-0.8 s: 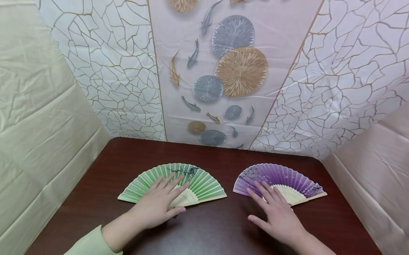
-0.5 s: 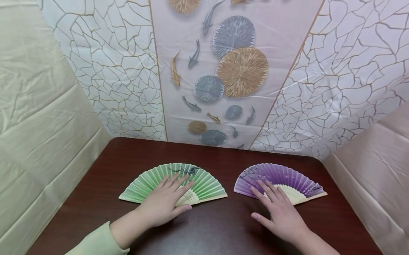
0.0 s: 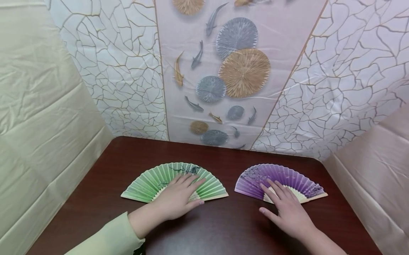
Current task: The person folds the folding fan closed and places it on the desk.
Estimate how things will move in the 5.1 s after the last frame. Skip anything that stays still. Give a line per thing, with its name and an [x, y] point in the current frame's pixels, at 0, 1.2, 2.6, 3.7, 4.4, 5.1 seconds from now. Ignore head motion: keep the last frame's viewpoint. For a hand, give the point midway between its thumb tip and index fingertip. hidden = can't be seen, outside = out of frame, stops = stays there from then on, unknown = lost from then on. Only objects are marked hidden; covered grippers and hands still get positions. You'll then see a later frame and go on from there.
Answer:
left hand: [210, 188] [231, 182] [243, 186] [242, 183] [245, 180] [248, 184]
right hand: [263, 195] [290, 186] [311, 188] stops

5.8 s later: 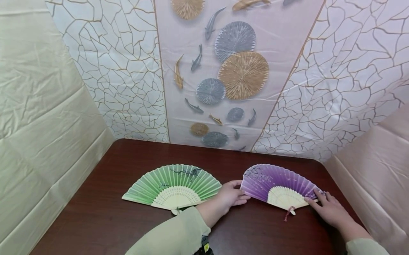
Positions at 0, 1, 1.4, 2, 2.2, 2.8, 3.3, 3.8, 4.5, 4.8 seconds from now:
purple folding fan: [284, 184] [280, 177] [274, 172] [260, 172] [253, 171] [246, 175] stops
left hand: [248, 186] [241, 177] [232, 172] [215, 172] [208, 172] [200, 174] stops
right hand: [314, 192] [320, 189] [318, 186] [314, 185] [309, 185] [301, 183] [298, 177] [296, 175] [291, 174] [290, 173]

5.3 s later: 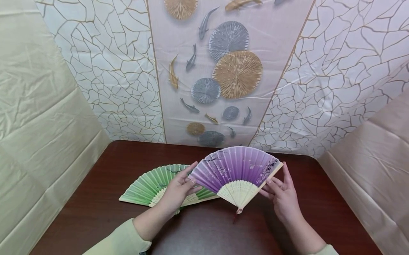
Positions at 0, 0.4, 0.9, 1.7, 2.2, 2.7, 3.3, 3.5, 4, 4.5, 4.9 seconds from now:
purple folding fan: [237, 177] [235, 179] [232, 182] [228, 185] [225, 188] [223, 191] [223, 194] [222, 195] [220, 199] stops
left hand: [201, 170] [201, 169] [202, 168] [205, 166] [206, 167] [207, 167] [209, 166] [210, 167] [212, 169] [212, 169] [215, 170]
right hand: [279, 169] [275, 170] [268, 171] [259, 172] [254, 173] [249, 174] [245, 174] [244, 175] [239, 177] [236, 178] [234, 178]

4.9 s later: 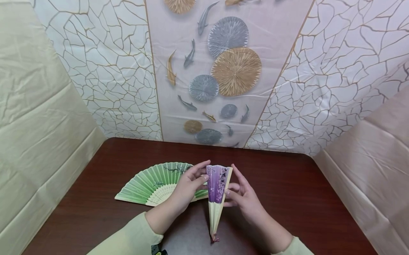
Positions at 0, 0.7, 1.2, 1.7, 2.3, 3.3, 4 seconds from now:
purple folding fan: [217, 199] [217, 201] [216, 202] [214, 203] [215, 203] [215, 192] [224, 189]
left hand: [213, 168] [219, 171] [220, 172] [220, 173] [218, 171] [214, 159] [222, 158]
right hand: [232, 177] [229, 178] [227, 179] [224, 181] [223, 180] [222, 195] [231, 192]

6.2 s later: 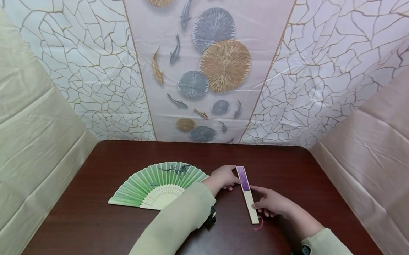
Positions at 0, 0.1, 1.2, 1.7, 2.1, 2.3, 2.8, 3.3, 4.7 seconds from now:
left hand: [242, 173] [242, 173] [238, 165] [216, 165] [200, 168] [190, 171] [167, 178] [148, 183] [125, 192]
right hand: [253, 195] [253, 194] [255, 181] [245, 178] [229, 180] [220, 181] [212, 184] [209, 184] [208, 184]

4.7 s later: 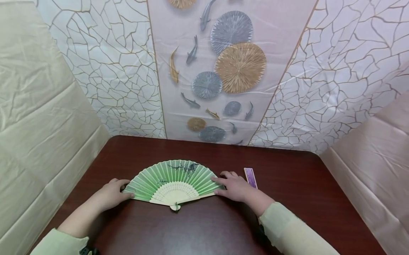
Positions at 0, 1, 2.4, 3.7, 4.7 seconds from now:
green folding fan: [174, 180] [174, 180] [172, 178] [172, 170] [181, 160]
left hand: [137, 187] [138, 182] [131, 176] [129, 171] [132, 165]

